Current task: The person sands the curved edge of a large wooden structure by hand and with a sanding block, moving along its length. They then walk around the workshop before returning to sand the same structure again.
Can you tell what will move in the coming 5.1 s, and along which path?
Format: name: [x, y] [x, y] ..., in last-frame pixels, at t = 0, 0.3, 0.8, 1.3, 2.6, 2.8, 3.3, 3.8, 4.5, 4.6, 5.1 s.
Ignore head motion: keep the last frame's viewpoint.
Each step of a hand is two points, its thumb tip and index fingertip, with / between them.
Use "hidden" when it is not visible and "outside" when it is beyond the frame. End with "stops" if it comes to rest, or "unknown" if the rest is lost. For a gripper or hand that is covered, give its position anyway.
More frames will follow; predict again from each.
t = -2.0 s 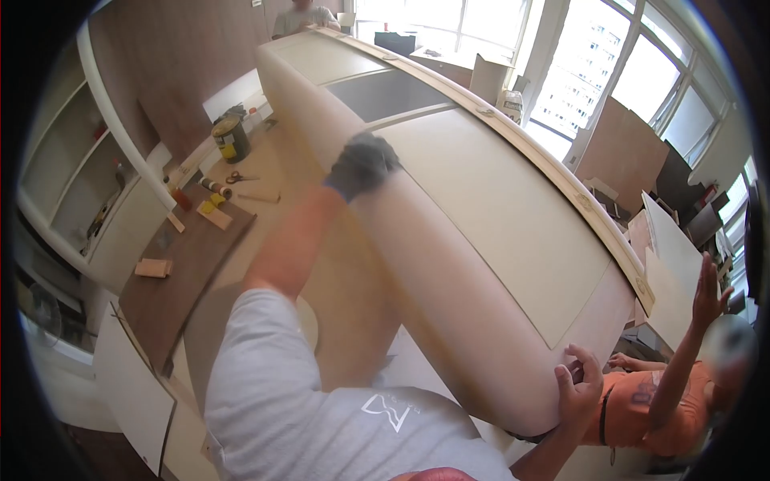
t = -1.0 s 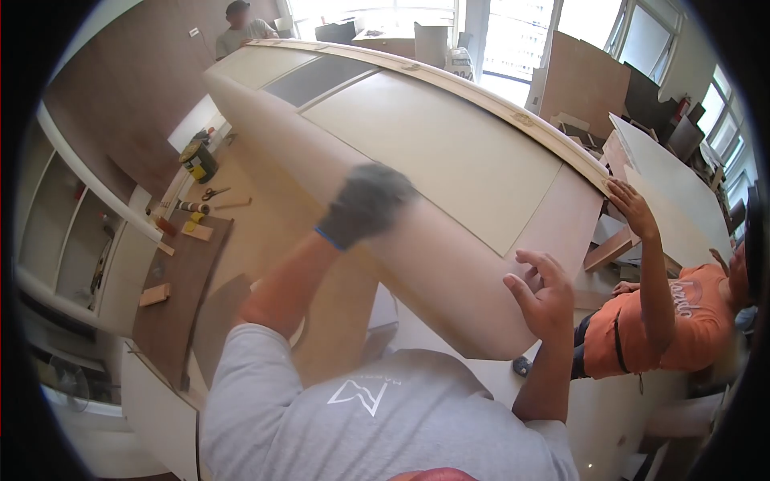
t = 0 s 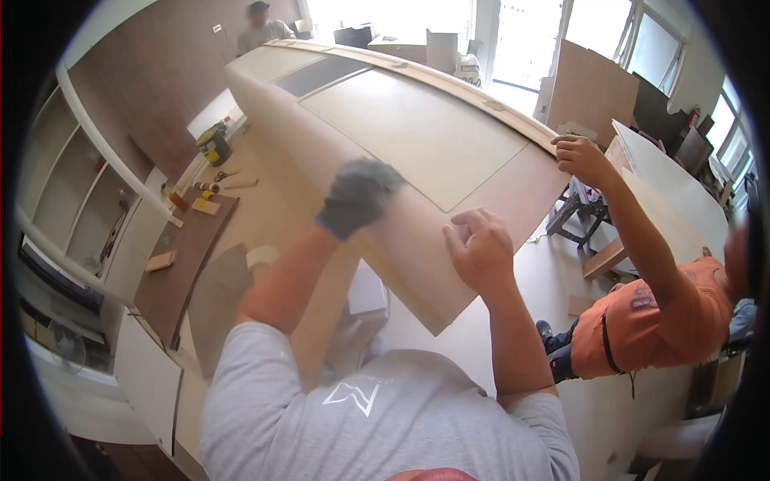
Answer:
small grey piece of sandpaper: [395, 184] [381, 179] [377, 181] [323, 131] [289, 113] [284, 115] [299, 110] [305, 110] [302, 110] [296, 107] [306, 112]
left hand: [385, 187]/[394, 187] [376, 181]/[383, 181] [368, 178]/[377, 177] [319, 129]/[324, 131] [295, 115]/[283, 112] [291, 121]/[290, 114] [291, 118]/[299, 114] [298, 119]/[307, 110] [293, 113]/[304, 107] [288, 110]/[298, 105] [296, 116]/[308, 111]
right hand: [450, 230]/[457, 224] [454, 230]/[455, 218] [450, 234]/[456, 223] [462, 232]/[467, 219] [470, 232]/[477, 216] stops

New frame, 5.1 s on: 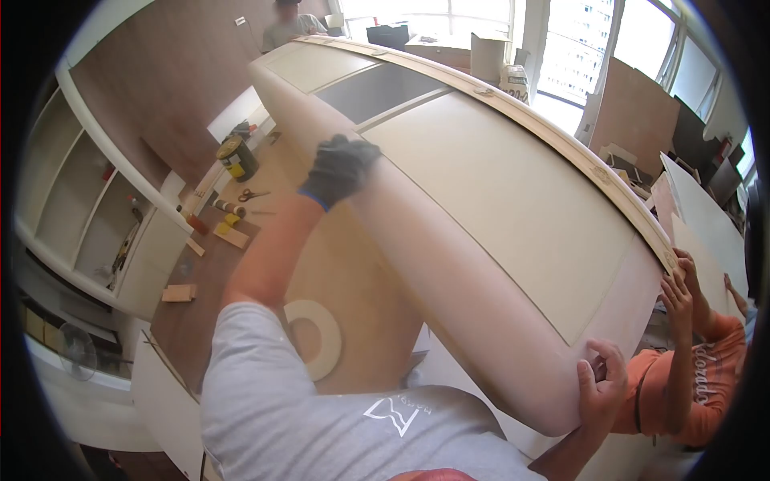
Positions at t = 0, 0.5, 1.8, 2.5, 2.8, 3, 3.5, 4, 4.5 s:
small grey piece of sandpaper: [372, 154] [360, 149] [379, 161] [360, 144] [387, 166] [377, 157] [392, 173] [370, 151] [392, 177]
left hand: [358, 159]/[373, 153] [348, 155]/[362, 148] [363, 171]/[383, 161] [348, 153]/[362, 147] [371, 170]/[386, 165] [365, 164]/[378, 157] [379, 182]/[394, 174] [361, 163]/[374, 155] [383, 175]/[399, 165]

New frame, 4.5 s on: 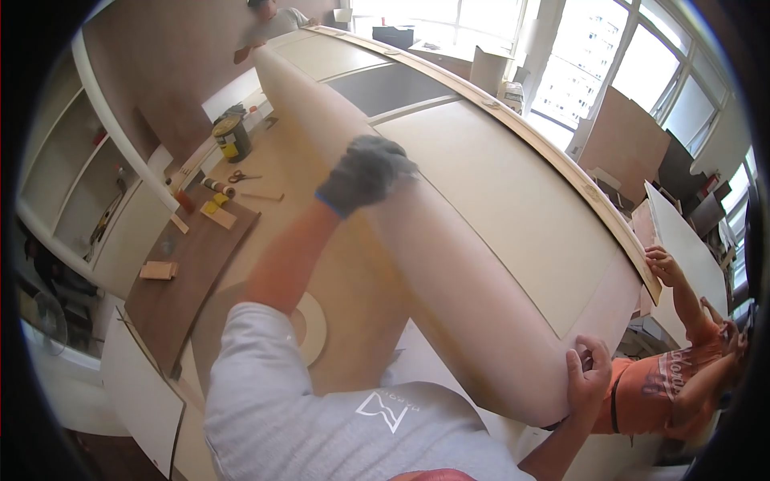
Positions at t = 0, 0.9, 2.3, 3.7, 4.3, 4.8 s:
small grey piece of sandpaper: [408, 171] [474, 287] [374, 149] [369, 166] [380, 173] [371, 158]
left hand: [399, 167]/[416, 160] [465, 296]/[474, 293] [367, 314]/[353, 297] stops
right hand: [570, 358]/[580, 342] [553, 361]/[566, 327] [369, 203]/[382, 148] [374, 228]/[373, 161] [382, 232]/[380, 164] [371, 221]/[376, 157]

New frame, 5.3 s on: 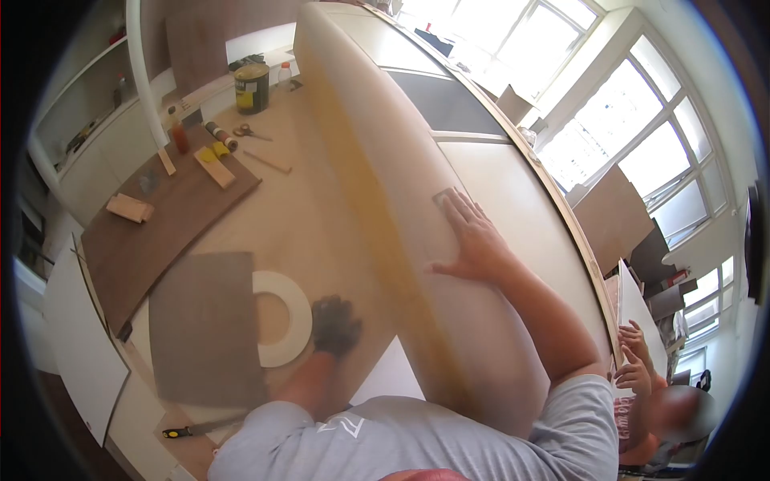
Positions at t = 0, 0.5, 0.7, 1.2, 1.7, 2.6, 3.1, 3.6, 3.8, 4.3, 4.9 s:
small grey piece of sandpaper: [444, 198] [442, 175] [458, 202] [447, 193] [433, 160] [407, 125] [403, 112] [397, 117] [400, 107] stops
right hand: [430, 257]/[443, 187] [419, 235]/[445, 171] [437, 264]/[459, 197] [431, 257]/[449, 188] [415, 216]/[435, 156] [385, 171]/[411, 121] [375, 148]/[402, 107] [377, 157]/[399, 110] [376, 146]/[404, 103] [372, 141]/[400, 99] [375, 146]/[397, 104]

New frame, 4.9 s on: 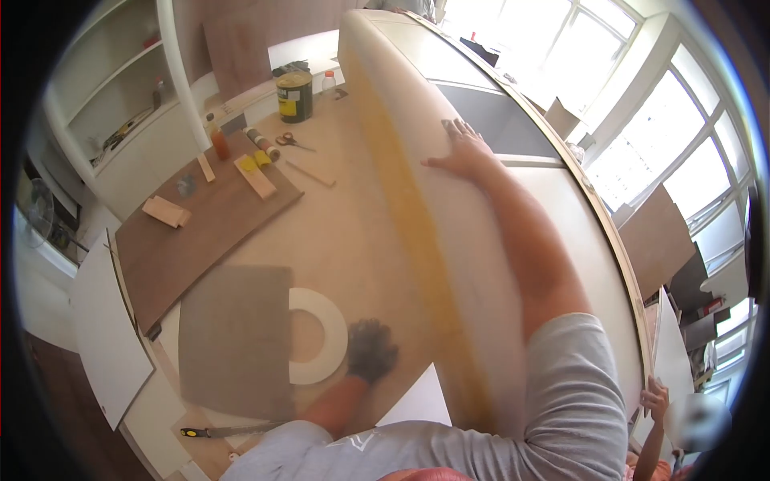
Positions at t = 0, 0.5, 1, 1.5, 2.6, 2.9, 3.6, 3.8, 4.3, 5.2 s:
small grey piece of sandpaper: [448, 125] [449, 127] [450, 128] [443, 119] [443, 126] [446, 118] [447, 121] [444, 132] [453, 272] [460, 144]
left hand: [396, 348]/[387, 330] [395, 346]/[386, 329] [394, 344]/[385, 332] [395, 347]/[387, 330] [391, 346]/[383, 329] [394, 348]/[385, 327] [395, 351]/[386, 331] [394, 348]/[385, 331] [425, 333]/[411, 300] [451, 164]/[470, 138]

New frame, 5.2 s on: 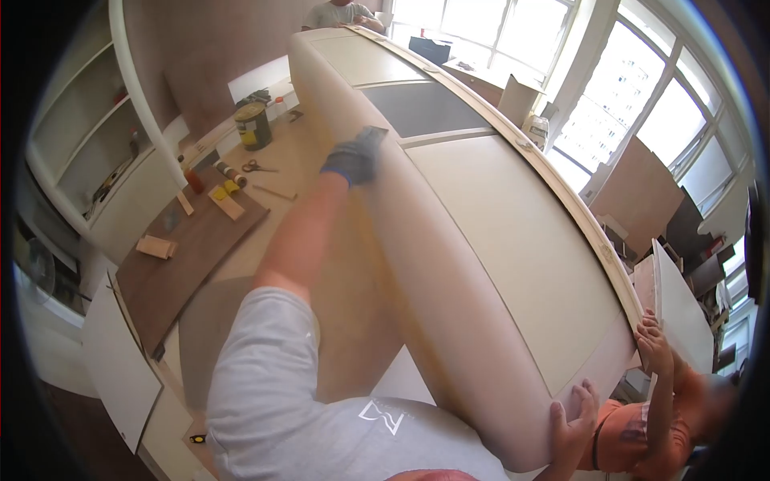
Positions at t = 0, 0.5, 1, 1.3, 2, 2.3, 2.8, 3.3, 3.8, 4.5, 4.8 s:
small grey piece of sandpaper: [374, 136] [372, 130] [373, 135] [373, 132] [357, 133] [356, 126] [353, 116] [367, 130] [373, 141] [381, 123] [385, 126]
left hand: [368, 155]/[383, 128] [363, 149]/[377, 128] [372, 143]/[370, 132] [375, 126]/[360, 129] [355, 141]/[354, 133] [358, 121]/[360, 122] [367, 117]/[365, 118] [375, 128]/[360, 130] [379, 135]/[368, 136] [384, 122]/[368, 116] [387, 128]/[367, 121]
right hand: [556, 406]/[576, 391] [558, 408]/[579, 394] [558, 406]/[578, 393] [558, 405]/[578, 394] [558, 397]/[578, 385] [565, 387]/[584, 376] [561, 390]/[579, 380] [558, 410]/[578, 395] [564, 405]/[581, 394] stops

